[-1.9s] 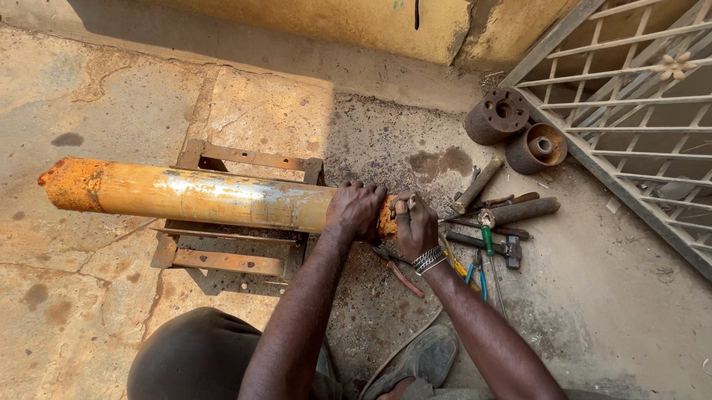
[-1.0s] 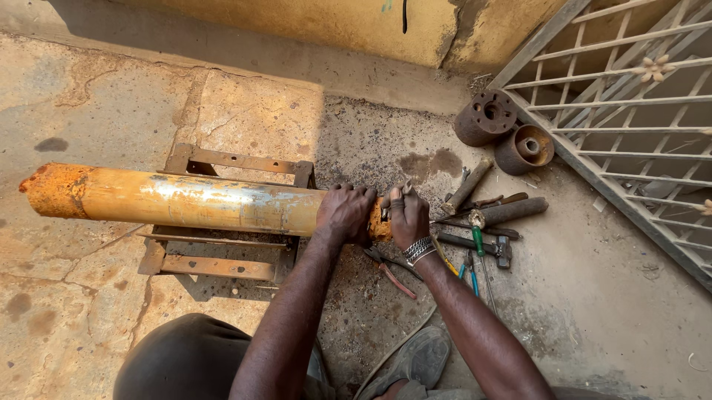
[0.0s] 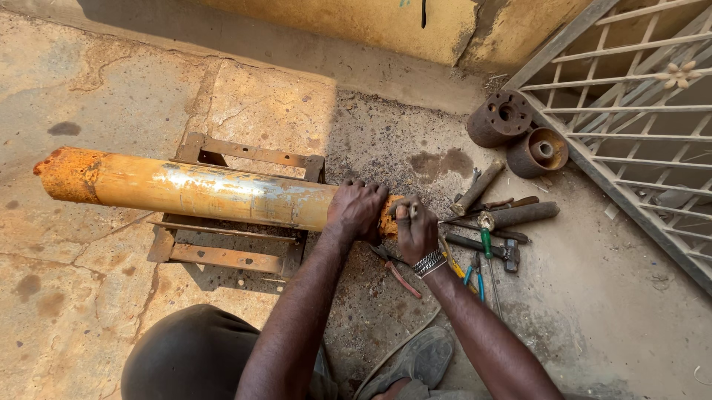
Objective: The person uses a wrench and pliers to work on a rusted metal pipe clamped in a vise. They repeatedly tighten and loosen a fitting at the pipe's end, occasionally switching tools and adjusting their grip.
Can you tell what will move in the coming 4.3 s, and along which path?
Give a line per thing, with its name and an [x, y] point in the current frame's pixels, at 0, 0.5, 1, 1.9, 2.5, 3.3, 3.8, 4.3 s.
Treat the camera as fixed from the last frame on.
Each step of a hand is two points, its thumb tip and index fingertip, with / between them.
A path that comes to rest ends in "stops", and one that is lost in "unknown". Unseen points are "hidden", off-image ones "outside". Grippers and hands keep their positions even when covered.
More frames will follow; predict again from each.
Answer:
small steel wrench: [407, 211] [397, 230] [397, 233] [397, 232] [409, 234] [406, 200] [413, 200] [408, 212]
left hand: [374, 229]/[373, 198] [372, 217]/[375, 197] [374, 228]/[374, 201] [366, 213]/[372, 198] [366, 217]/[372, 199] [365, 217]/[373, 198] [370, 218]/[370, 197] [366, 213]/[372, 198]
right hand: [401, 203]/[395, 206] [400, 220]/[396, 220] [397, 236]/[394, 230] [402, 222]/[397, 221] [407, 237]/[402, 233] [402, 191]/[397, 201] [412, 189]/[401, 200] [404, 204]/[397, 209]

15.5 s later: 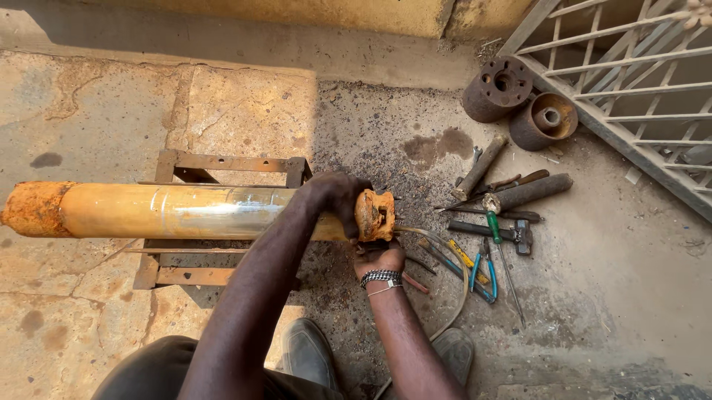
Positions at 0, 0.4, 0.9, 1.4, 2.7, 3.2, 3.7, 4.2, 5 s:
rusty yellow metal pipe: [200, 212] [207, 201] [215, 205] [193, 206] [202, 207] stops
small steel wrench: [365, 249] [382, 269] [384, 279] stops
flat yellow hand tool: [466, 260] [466, 260] [466, 260] [446, 243] [403, 229] [411, 221] [406, 225] [391, 244] [392, 221]
left hand: [352, 239]/[366, 187] [355, 230]/[377, 177] [346, 221]/[381, 181] [354, 242]/[372, 180] [349, 219]/[350, 187] [348, 218]/[355, 178] [354, 236]/[351, 185] [350, 219]/[353, 182] [353, 230]/[355, 179]
right hand: [392, 229]/[378, 211] [383, 257]/[384, 257] [448, 255]/[456, 237] [456, 252]/[460, 239] [399, 210]/[401, 201] [400, 201]/[404, 195] [396, 201]/[399, 195] [383, 228]/[389, 217] [387, 214]/[396, 211]

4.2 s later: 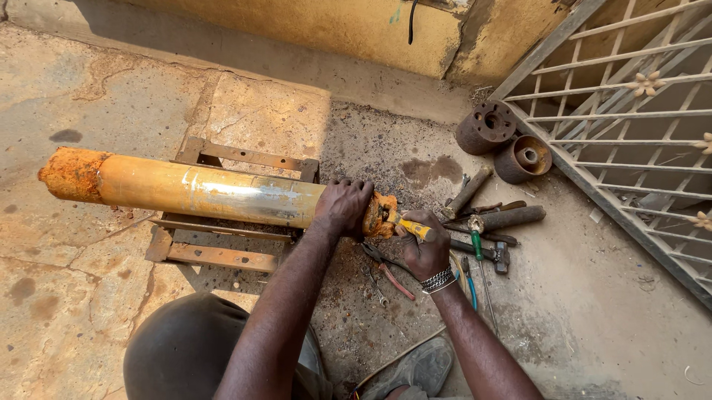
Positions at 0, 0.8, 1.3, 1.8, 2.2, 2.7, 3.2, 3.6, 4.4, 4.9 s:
small steel wrench: [375, 286] [375, 286] [375, 286] [375, 286] [375, 286] [389, 257] [409, 219] [394, 208] [412, 232] [394, 195]
flat yellow hand tool: [413, 228] [410, 213] [419, 209] [437, 249] [407, 264] [412, 284] stops
left hand: [355, 224]/[361, 191] [358, 233]/[364, 189] [360, 240]/[359, 192] [364, 240]/[367, 188] [366, 242]/[371, 191] [363, 244]/[369, 191] [363, 245]/[367, 194] [364, 244]/[368, 195] [367, 221]/[380, 189] [372, 234]/[379, 192]
right hand: [394, 225]/[400, 217] [397, 215]/[404, 214] [401, 208]/[407, 210] [426, 244]/[432, 253] [407, 277]/[408, 274] [379, 298]/[380, 288] [417, 221]/[415, 214] [403, 195]/[408, 197] [414, 234]/[414, 234] [392, 201]/[385, 205]

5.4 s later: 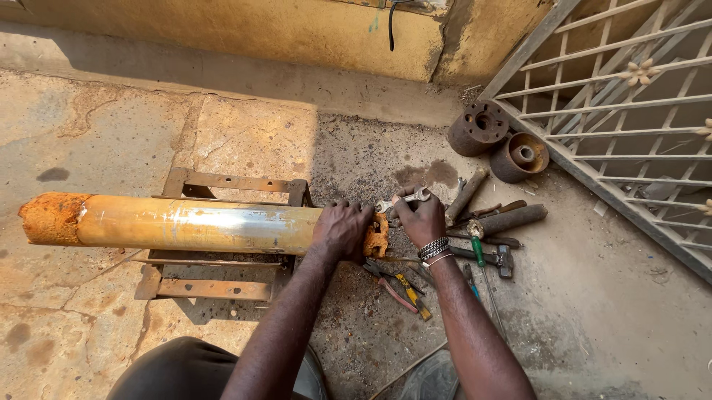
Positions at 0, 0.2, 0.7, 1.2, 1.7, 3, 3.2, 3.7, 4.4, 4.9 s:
small steel wrench: [403, 200] [394, 201] [388, 198] [387, 198] [381, 203] [382, 206] [380, 215] [381, 213] [383, 248] [381, 252]
flat yellow hand tool: [413, 296] [413, 296] [413, 296] [413, 296] [413, 296] [395, 184] [373, 202] [392, 162] [394, 178] [416, 234]
left hand: [360, 260]/[365, 210] [358, 239]/[361, 213] [352, 229]/[358, 210] [377, 241]/[368, 193] [384, 238]/[371, 204] [390, 245]/[370, 212] [391, 244]/[368, 211] [392, 249]/[372, 214] [390, 236]/[380, 228] [396, 243]/[381, 224]
right hand: [401, 199]/[400, 198] [393, 199]/[392, 204] [384, 196]/[391, 211] [381, 204]/[391, 217] [386, 257]/[400, 259] [402, 181]/[386, 175] [392, 192]/[373, 188] [403, 175]/[385, 166] [399, 195]/[382, 184] [424, 243]/[424, 228]

